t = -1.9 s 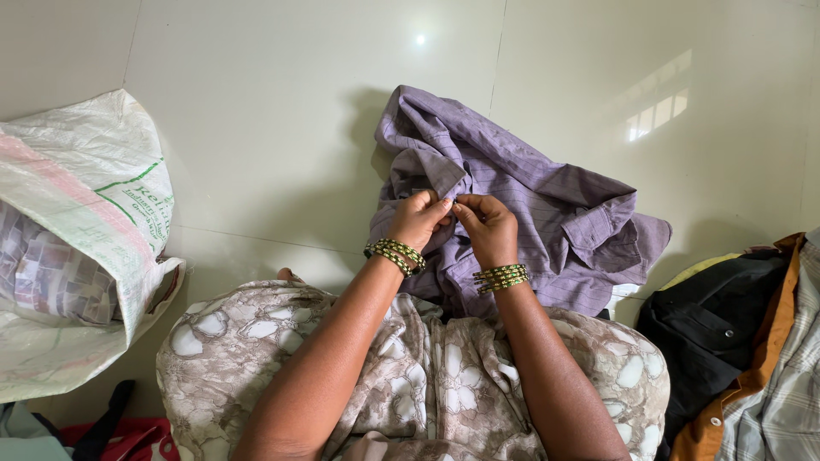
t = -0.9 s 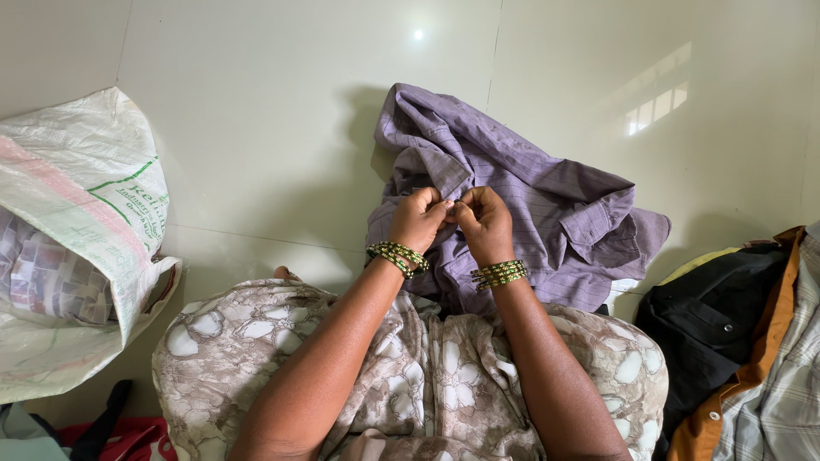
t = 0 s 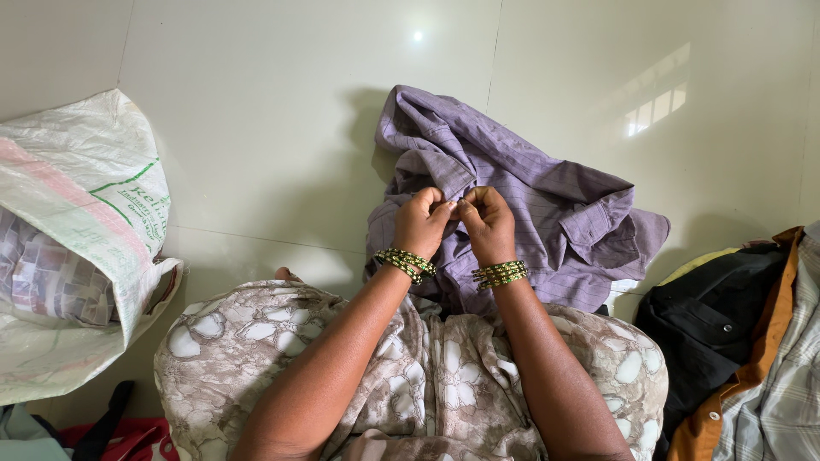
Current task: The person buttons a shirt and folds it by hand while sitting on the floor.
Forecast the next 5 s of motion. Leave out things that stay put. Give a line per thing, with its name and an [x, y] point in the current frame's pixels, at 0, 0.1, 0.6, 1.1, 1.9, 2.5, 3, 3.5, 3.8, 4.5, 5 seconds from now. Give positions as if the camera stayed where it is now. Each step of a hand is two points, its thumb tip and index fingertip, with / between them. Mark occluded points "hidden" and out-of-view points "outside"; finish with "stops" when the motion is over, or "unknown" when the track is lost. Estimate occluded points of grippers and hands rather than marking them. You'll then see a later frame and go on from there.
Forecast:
left hand: [450, 202]/[447, 206] [449, 200]/[446, 205] [445, 197]/[441, 194] [440, 196]/[439, 182] [423, 169]/[421, 159] [463, 208]/[445, 212] [445, 198]/[446, 208] [445, 199]/[446, 202] [448, 206]/[448, 203] stops
right hand: [463, 203]/[464, 202] [462, 203]/[463, 202] [461, 204]/[459, 197] [447, 217]/[447, 198] [439, 225]/[465, 187] [469, 208]/[472, 199] [465, 212]/[468, 202] [463, 203]/[464, 201] [457, 207]/[463, 200] [462, 206]/[463, 205] [464, 204]/[463, 203]

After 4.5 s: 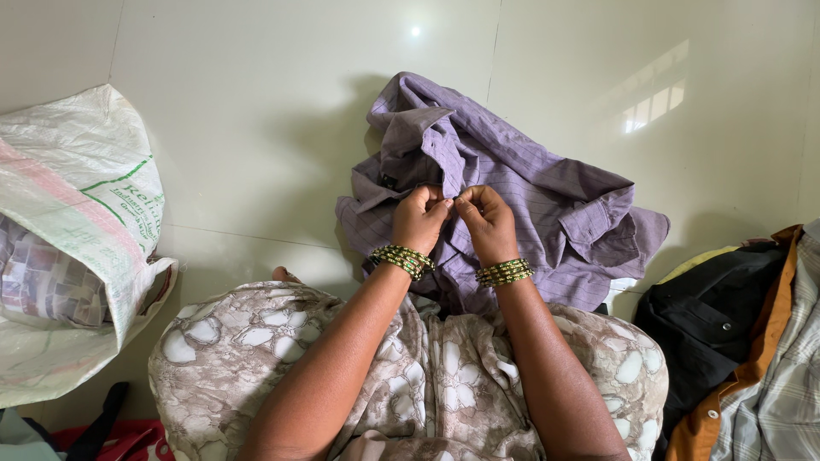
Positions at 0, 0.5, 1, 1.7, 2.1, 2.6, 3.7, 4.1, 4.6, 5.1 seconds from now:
purple button-up shirt: [511, 190] [511, 190] [511, 189] [511, 189] [511, 189] [510, 189] [499, 205] [532, 231] [549, 358] hidden
left hand: [449, 201]/[448, 201] [450, 201]/[450, 202] [452, 202]/[452, 205] [453, 203]/[451, 206] [453, 202]/[450, 204] [454, 201]/[447, 201] [378, 218]/[344, 168] [413, 252]/[397, 222] outside/[574, 434] [438, 458]/[448, 427]
right hand: [461, 202]/[462, 201] [462, 200]/[462, 199] [464, 200]/[463, 199] [463, 201]/[465, 199] [462, 201]/[465, 201] [461, 201]/[464, 198] [529, 196]/[526, 183] [660, 270]/[650, 268] unknown

